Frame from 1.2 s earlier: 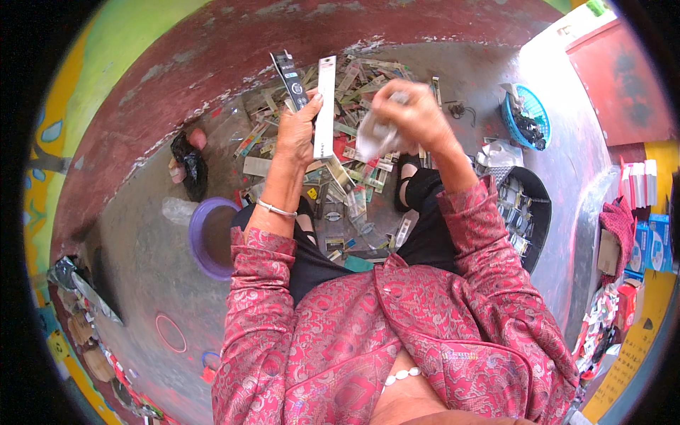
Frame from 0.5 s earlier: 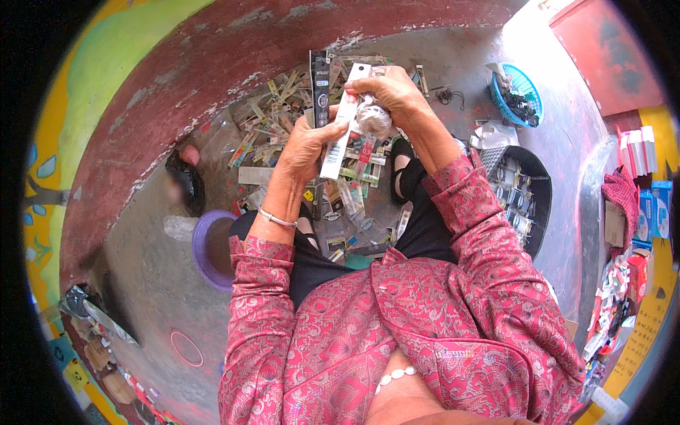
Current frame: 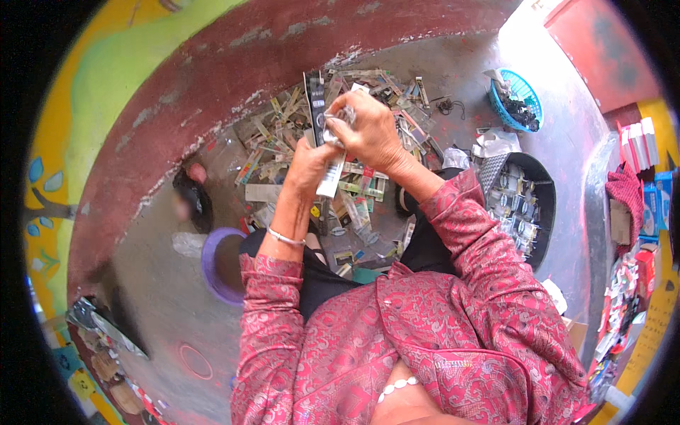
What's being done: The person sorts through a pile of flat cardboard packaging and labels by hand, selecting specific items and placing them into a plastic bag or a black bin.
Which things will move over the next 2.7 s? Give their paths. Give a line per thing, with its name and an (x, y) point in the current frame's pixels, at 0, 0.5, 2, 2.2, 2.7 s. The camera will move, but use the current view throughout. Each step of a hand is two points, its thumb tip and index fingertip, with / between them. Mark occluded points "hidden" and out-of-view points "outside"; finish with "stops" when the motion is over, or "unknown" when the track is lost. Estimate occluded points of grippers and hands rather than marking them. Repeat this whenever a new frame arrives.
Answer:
white packaging strip with red print: (340, 147) (339, 145) (331, 105) (342, 101) (325, 134)
long black packaging strips: (317, 119) (315, 125) (296, 139) (297, 149) (309, 143)
crumpled whitish rag: (340, 122) (398, 84) (378, 152) (391, 149) (379, 170)
left hand: (345, 144)/(347, 131) (340, 147)/(343, 125) (296, 113)/(313, 110) (290, 120)/(308, 106) (307, 119)/(322, 98)
right hand: (344, 108)/(349, 101) (402, 56)/(397, 58) (349, 132)/(350, 135) (361, 129)/(361, 132) (341, 160)/(351, 164)

